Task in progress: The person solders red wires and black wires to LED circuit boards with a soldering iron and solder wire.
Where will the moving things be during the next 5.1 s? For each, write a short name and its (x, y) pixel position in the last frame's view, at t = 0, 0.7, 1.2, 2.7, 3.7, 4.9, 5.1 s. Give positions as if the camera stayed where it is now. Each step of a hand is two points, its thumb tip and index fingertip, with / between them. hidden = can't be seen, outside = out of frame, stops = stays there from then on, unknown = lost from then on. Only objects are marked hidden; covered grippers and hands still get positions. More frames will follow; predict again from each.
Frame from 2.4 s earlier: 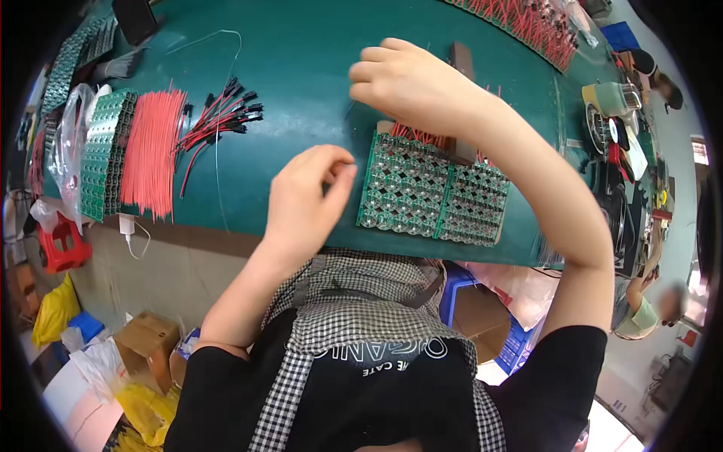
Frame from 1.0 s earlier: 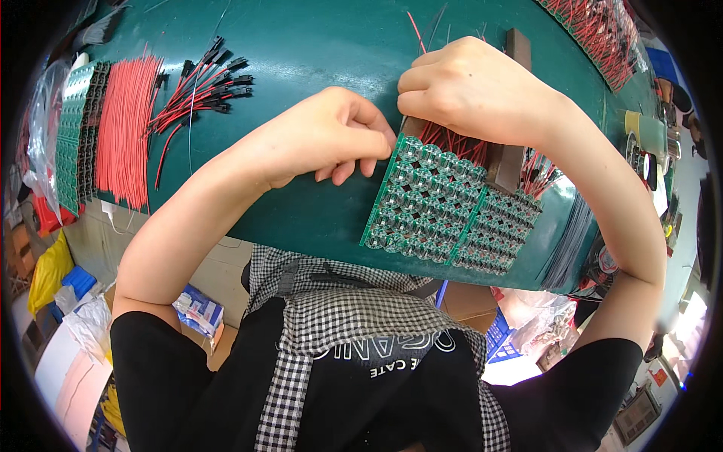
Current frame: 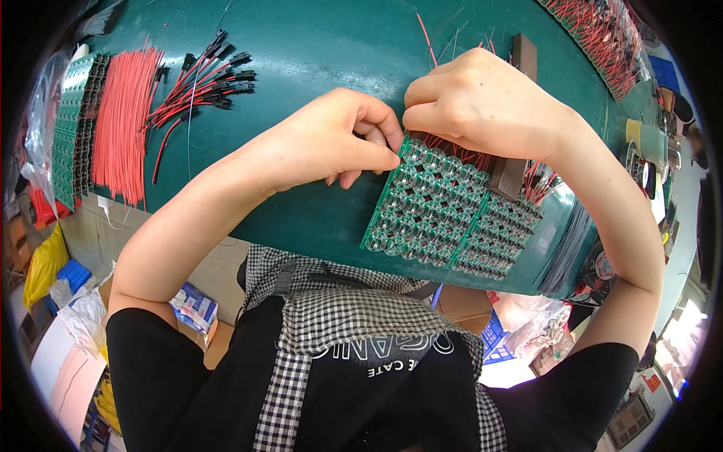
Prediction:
red and black connector wire: (432, 51) (437, 47) (448, 44) (434, 48) (433, 45) (436, 43) (439, 41)
right hand: (438, 129)/(436, 119) (426, 137)/(427, 128) (425, 130)/(426, 121) (429, 136)/(430, 128) (422, 137)/(414, 127) stops

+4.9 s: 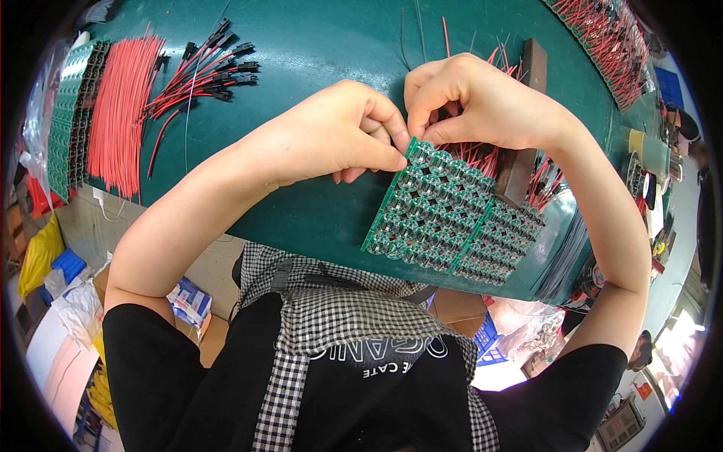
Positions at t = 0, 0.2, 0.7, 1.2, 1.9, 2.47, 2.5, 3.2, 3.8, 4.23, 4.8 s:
red and black connector wire: (447, 43) (450, 41) (448, 41) (446, 39) (447, 39) (450, 39) (450, 39) (453, 39) (469, 44) (462, 35) (459, 81)
left hand: (402, 165)/(399, 157) (400, 165)/(397, 157) (404, 165)/(398, 158) (402, 165)/(396, 157) (404, 166)/(396, 158) (401, 165)/(399, 158) (401, 165)/(398, 158) (398, 163)/(398, 157) (396, 161)/(395, 159) (396, 155)/(397, 154) (398, 143)/(392, 143)
right hand: (427, 141)/(420, 133) (427, 142)/(419, 130) (431, 136)/(420, 128) (430, 138)/(418, 126) (426, 136)/(413, 128) (427, 134)/(415, 128) (427, 134)/(415, 128) (433, 135)/(424, 123) (437, 144)/(427, 135) (467, 104)/(458, 103) (552, 186)/(543, 171)

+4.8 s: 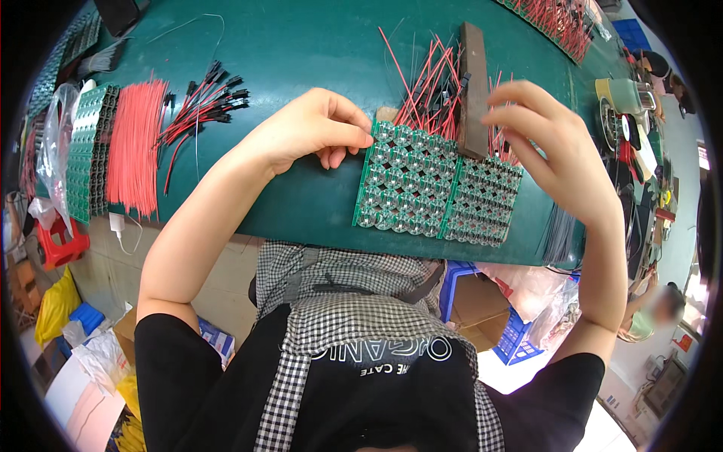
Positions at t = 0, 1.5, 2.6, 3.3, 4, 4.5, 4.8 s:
soldering iron: hidden hidden hidden hidden (522, 266) (454, 247) (447, 240)
thin solder wire: (198, 122) hidden hidden hidden (332, 133) (370, 150) (373, 149)
left hand: (371, 140)/(367, 144) (204, 134)/(205, 134) (351, 293)/(359, 283) (167, 183)/(169, 166) (312, 148)/(313, 140) (349, 157)/(347, 152) (352, 156)/(350, 151)
right hand: (513, 137)/(499, 126) (352, 272)/(346, 260) (545, 281)/(524, 267) (638, 210)/(632, 195) (527, 332)/(537, 269) (438, 251)/(456, 229) (432, 240)/(447, 217)

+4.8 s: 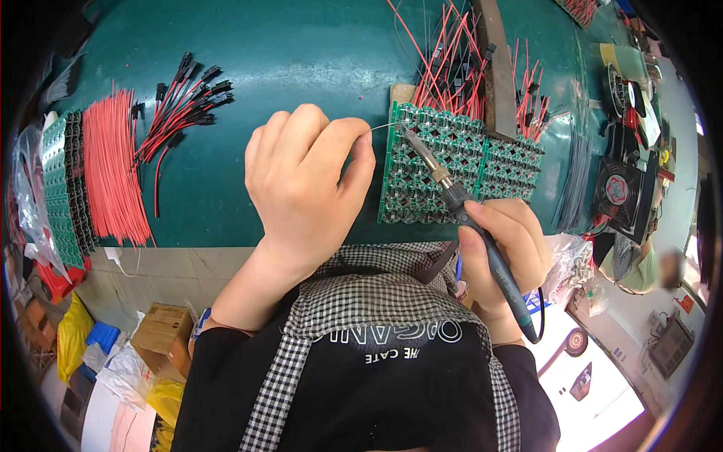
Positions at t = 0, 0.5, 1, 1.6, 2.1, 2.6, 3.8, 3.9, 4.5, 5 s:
soldering iron: (472, 228) (458, 229) (476, 252) (459, 248) (462, 276) (442, 269) (433, 279) (441, 288) (431, 282) (442, 296)
thin solder wire: (378, 128) (380, 124) (372, 142) (381, 148) (377, 169) (383, 166) (376, 184) (372, 189) (379, 182) (374, 206)
left hand: (358, 141)/(357, 137) (362, 136)/(359, 135) (350, 154)/(351, 149) (360, 159)/(363, 156) (359, 176)/(360, 174) (367, 178)/(367, 172) (360, 195)/(359, 192) (356, 199)/(356, 196) (367, 192)/(364, 189) (358, 212)/(358, 209)
right hand: (454, 227)/(473, 206) (431, 233)/(451, 205) (453, 271)/(479, 242) (438, 245)/(453, 224) (448, 274)/(462, 254) (427, 261)/(437, 247) (419, 279)/(427, 264) (426, 285)/(439, 271) (416, 278)/(425, 262) (436, 290)/(442, 281)

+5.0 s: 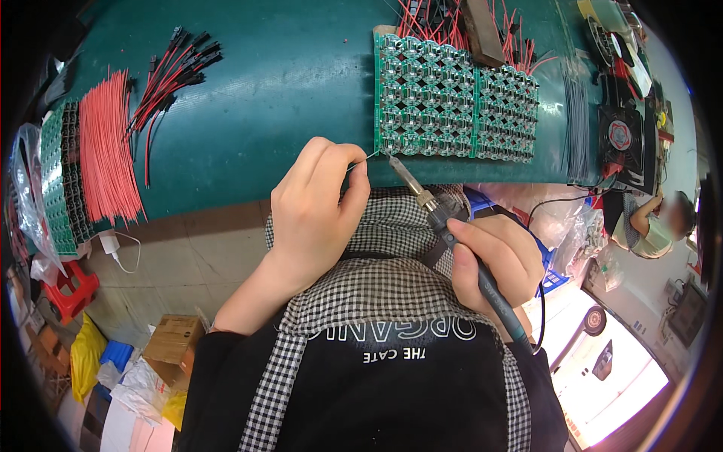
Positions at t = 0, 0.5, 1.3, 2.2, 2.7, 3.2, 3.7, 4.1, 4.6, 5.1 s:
soldering iron: (459, 243) (442, 246) (461, 244) (480, 250) (464, 241) (460, 242) (459, 241) (466, 241) (474, 225) (461, 225)
thin solder wire: (372, 156) (376, 148) (362, 150) (370, 147) (384, 156) (384, 155) (385, 156) (377, 150) (391, 132) (393, 129)
left hand: (355, 166)/(355, 160) (360, 159)/(359, 155) (342, 160)/(345, 156) (351, 162)/(355, 154) (363, 166)/(369, 159) (366, 167)/(369, 160) (366, 169)/(369, 161) (356, 163)/(358, 156) (371, 143)/(374, 136) (379, 142)/(381, 134)
right hand: (451, 239)/(455, 222) (427, 243)/(432, 223) (451, 239)/(454, 220) (482, 249)/(484, 231) (464, 240)/(466, 222) (457, 241)/(459, 224) (453, 242)/(457, 227) (460, 240)/(464, 221) (465, 225)/(474, 205) (446, 228)/(457, 206)

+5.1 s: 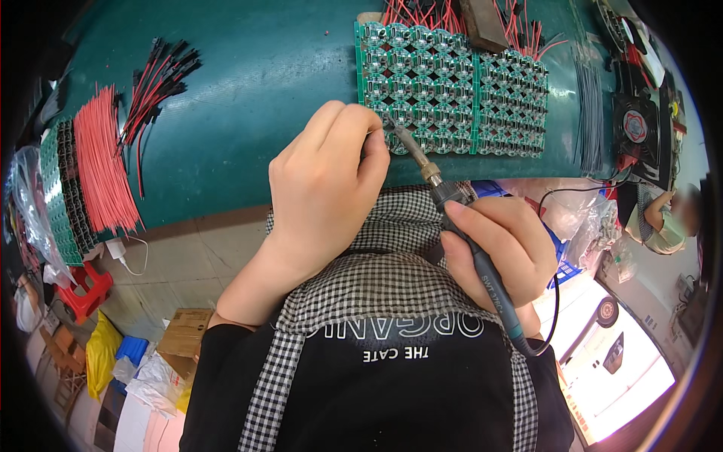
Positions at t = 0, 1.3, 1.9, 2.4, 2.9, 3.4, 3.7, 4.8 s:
green LED circuit board panel: (453, 90) (441, 94) (438, 99) (445, 104) (446, 105) (446, 104) (446, 104) (453, 105)
soldering iron: (460, 226) (544, 139) (539, 122) (548, 112) (547, 114) (544, 114) (545, 113) (538, 44)
thin solder wire: (385, 122) (260, 148) (265, 160) hidden hidden hidden hidden hidden
left hand: (371, 136)/(371, 128) (342, 30)/(349, 16) (338, 38)/(348, 24) (341, 56)/(352, 40) (338, 65)/(361, 23) (352, 86)/(426, 65) (356, 87)/(432, 72) (378, 92)/(424, 76)
right hand: (445, 228)/(454, 206) (542, 118)/(546, 105) (537, 103)/(534, 93) (540, 96)/(537, 85) (540, 97)/(538, 85) (536, 99)/(535, 86) (537, 98)/(536, 86) (496, 19)/(517, 14)

